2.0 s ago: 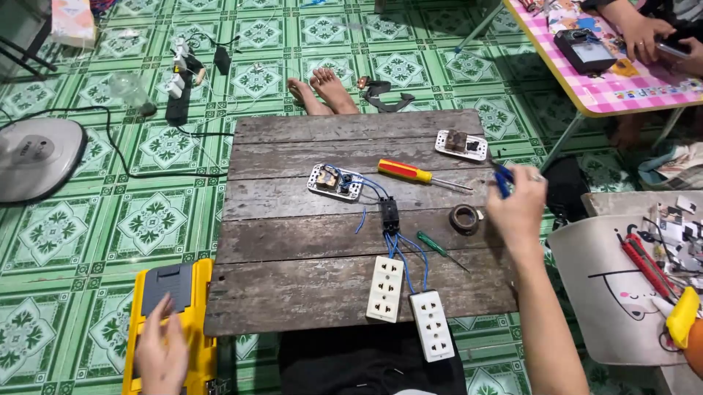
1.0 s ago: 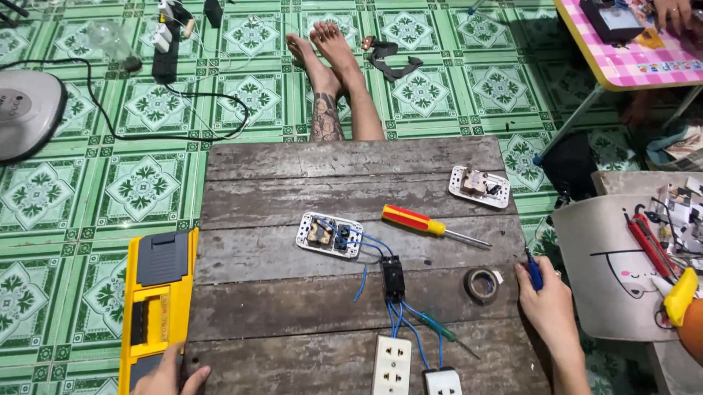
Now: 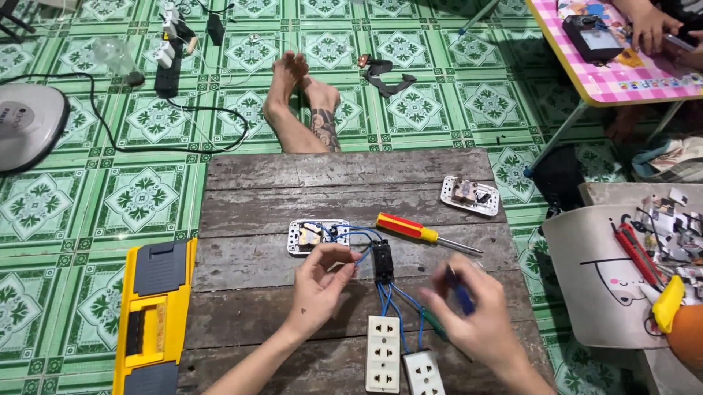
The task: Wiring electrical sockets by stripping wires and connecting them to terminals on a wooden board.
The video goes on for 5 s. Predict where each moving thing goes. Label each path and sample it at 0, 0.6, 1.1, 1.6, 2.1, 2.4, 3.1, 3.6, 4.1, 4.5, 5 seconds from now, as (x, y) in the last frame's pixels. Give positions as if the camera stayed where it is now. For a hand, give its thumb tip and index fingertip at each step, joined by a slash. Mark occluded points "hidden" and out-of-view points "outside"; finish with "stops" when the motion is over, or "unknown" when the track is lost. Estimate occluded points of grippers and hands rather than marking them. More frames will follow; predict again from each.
blue-handled wire cutters: (461, 293) (421, 288) (425, 286) (408, 281) (388, 290) (386, 292) (386, 293) (386, 295) (385, 295) (386, 298) (392, 296)
short blue wire: (361, 257) (373, 278) (378, 278) (360, 280) (358, 276) (357, 279) (361, 279) (361, 278) (360, 279) (360, 284) (357, 287)
left hand: (354, 269)/(351, 252) (361, 277)/(362, 267) (360, 282)/(365, 276) (357, 284)/(341, 272) (358, 284)/(354, 277) (359, 285)/(358, 277) (358, 284)/(358, 277) (359, 285)/(357, 275) (350, 284)/(353, 278) (352, 287)/(354, 283) (360, 293)/(347, 274)
right hand: (420, 294)/(434, 283) (384, 285)/(394, 274) (394, 284)/(397, 275) (379, 287)/(386, 279) (380, 297)/(377, 263) (377, 298)/(374, 266) (378, 299)/(374, 271) (378, 299)/(373, 275) (377, 301)/(373, 276) (381, 305)/(376, 282) (387, 303)/(381, 276)

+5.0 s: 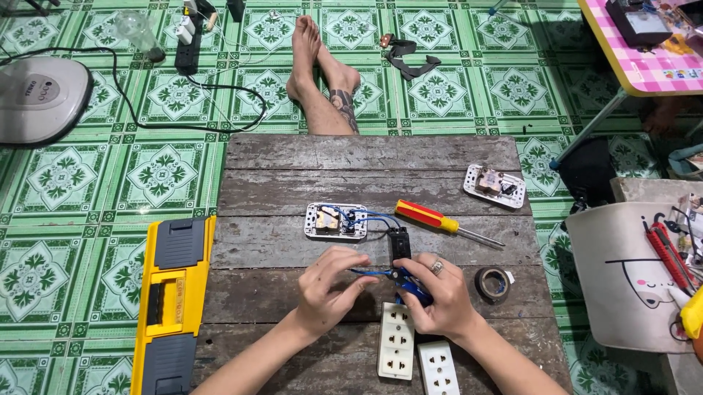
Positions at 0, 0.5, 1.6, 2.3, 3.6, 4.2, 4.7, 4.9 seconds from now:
left hand: (377, 279)/(365, 259) (370, 272)/(368, 272) (369, 275)/(369, 273) (365, 272)/(363, 277) (372, 276)/(370, 275) (368, 276)/(368, 281) stops

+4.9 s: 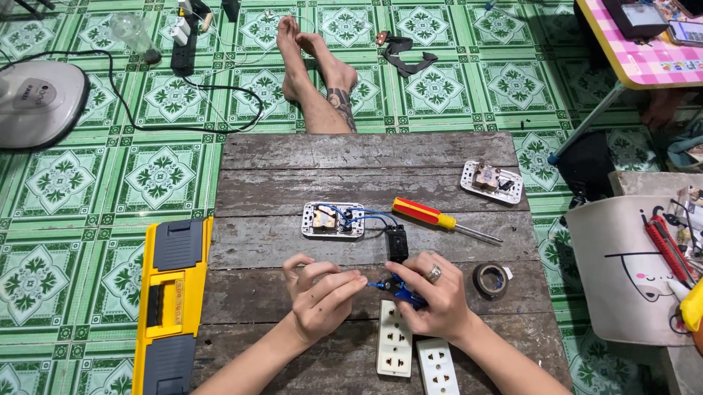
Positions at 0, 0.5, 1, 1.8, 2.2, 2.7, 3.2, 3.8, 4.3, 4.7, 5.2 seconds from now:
blue-handled wire cutters: (405, 291) (406, 295) (406, 297) (403, 294) (400, 299) (393, 308) (392, 312) (405, 292) (397, 287) (396, 288) (395, 280)
short blue wire: (373, 284) (374, 290) (372, 293) (371, 287) (372, 289) (359, 305) (360, 313) (340, 289) (339, 282) (337, 275) (337, 267)
left hand: (362, 277)/(367, 281) (367, 289)/(370, 282) (365, 291)/(364, 288) (362, 284)/(369, 283) (381, 298)/(366, 292) (378, 304)/(343, 312) (379, 313)/(347, 324) (379, 305)/(353, 294) (379, 290)/(371, 263) (373, 275)/(368, 275) (369, 267)/(366, 273)
right hand: (398, 296)/(389, 265) (400, 299)/(389, 269) (397, 304)/(386, 272) (397, 301)/(386, 269) (391, 303)/(384, 272) (383, 310)/(373, 283) (375, 314)/(368, 290) (393, 296)/(387, 268) (390, 293)/(386, 263) (388, 289)/(383, 259) (388, 284)/(388, 252)

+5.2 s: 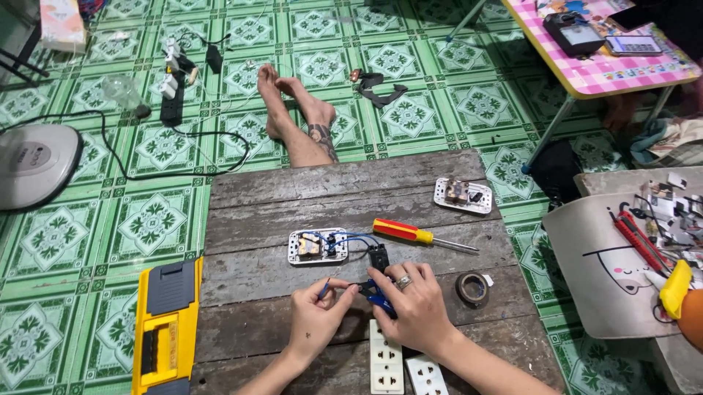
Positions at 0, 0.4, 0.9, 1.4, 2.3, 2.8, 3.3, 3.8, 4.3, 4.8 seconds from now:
blue-handled wire cutters: (379, 297) (379, 299) (379, 293) (393, 314) (402, 268) (403, 267) (409, 264) (416, 261) stops
short blue wire: (324, 291) (323, 288) (313, 284) (333, 297) (334, 274) (346, 283) (358, 286) (369, 294) stops
left hand: (355, 288)/(353, 295) (353, 287)/(351, 292) (344, 281)/(342, 288) (364, 301)/(364, 302) (337, 279)/(351, 290) (350, 285)/(364, 288) (361, 289)/(368, 268) (370, 299)/(376, 285) (370, 299)/(369, 292) (366, 300)/(364, 296)
right hand: (374, 302)/(371, 271) (373, 301)/(370, 269) (375, 300)/(374, 265) (370, 309)/(379, 306) (406, 280)/(406, 257) (399, 273)/(407, 249) (388, 274)/(388, 253) (381, 295)/(377, 295) (378, 298)/(378, 295) (371, 301)/(373, 300)

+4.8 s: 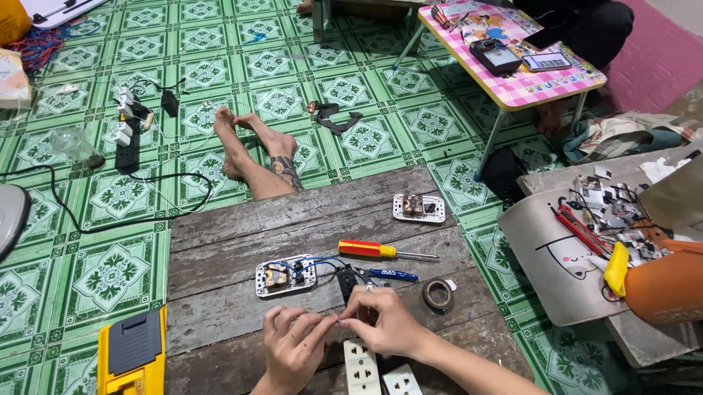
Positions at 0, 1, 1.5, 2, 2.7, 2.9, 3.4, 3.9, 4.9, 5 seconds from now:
short blue wire: (337, 319) (334, 316) (337, 320) (341, 311) (326, 305) (327, 306) (329, 310) (337, 317) stops
left hand: (336, 322)/(333, 318) (339, 325)/(331, 319) (329, 321)/(332, 325) (327, 316)/(322, 309) (317, 304)/(314, 308) (320, 306)/(315, 307) (323, 308)/(318, 309) (329, 321)/(326, 322) (323, 318)/(322, 317) (324, 318)/(322, 318)
right hand: (340, 322)/(342, 321) (340, 321)/(340, 317) (343, 322)/(344, 324) (344, 323)/(335, 307) (343, 311)/(344, 302) (344, 309)/(343, 299) (347, 314)/(344, 309) (353, 316)/(355, 323) stops

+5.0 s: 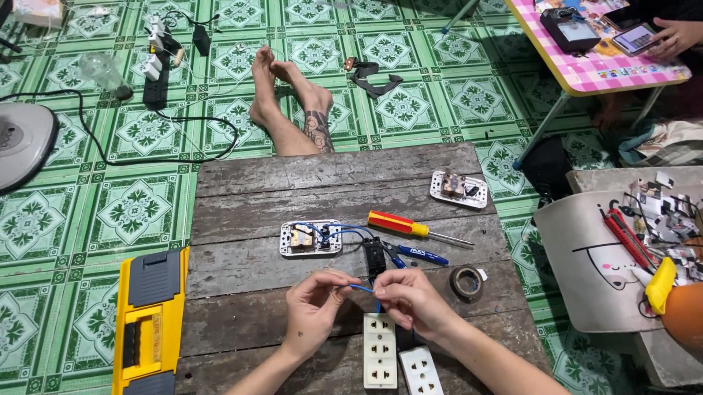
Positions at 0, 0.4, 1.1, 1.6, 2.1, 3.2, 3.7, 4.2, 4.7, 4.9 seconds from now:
short blue wire: (361, 289) (363, 292) (366, 294) (375, 264) (316, 247) (321, 242) (328, 242) (345, 255) (374, 206) (352, 204)
left hand: (350, 288)/(348, 287) (352, 291)/(350, 289) (365, 299)/(365, 293) (316, 250)/(304, 213) (313, 257)/(304, 248) (320, 252)/(316, 242) (326, 256)/(324, 249) (340, 264)/(342, 251) (364, 206)/(372, 203) (344, 208)/(346, 206)
right hand: (374, 294)/(377, 301) (376, 301)/(380, 303) (365, 300)/(361, 282) (382, 270)/(375, 258) (333, 235)/(327, 235) (329, 244)/(329, 235) (334, 238)/(341, 232) (357, 251)/(356, 248) (378, 210)/(381, 214) (382, 216)/(391, 200)

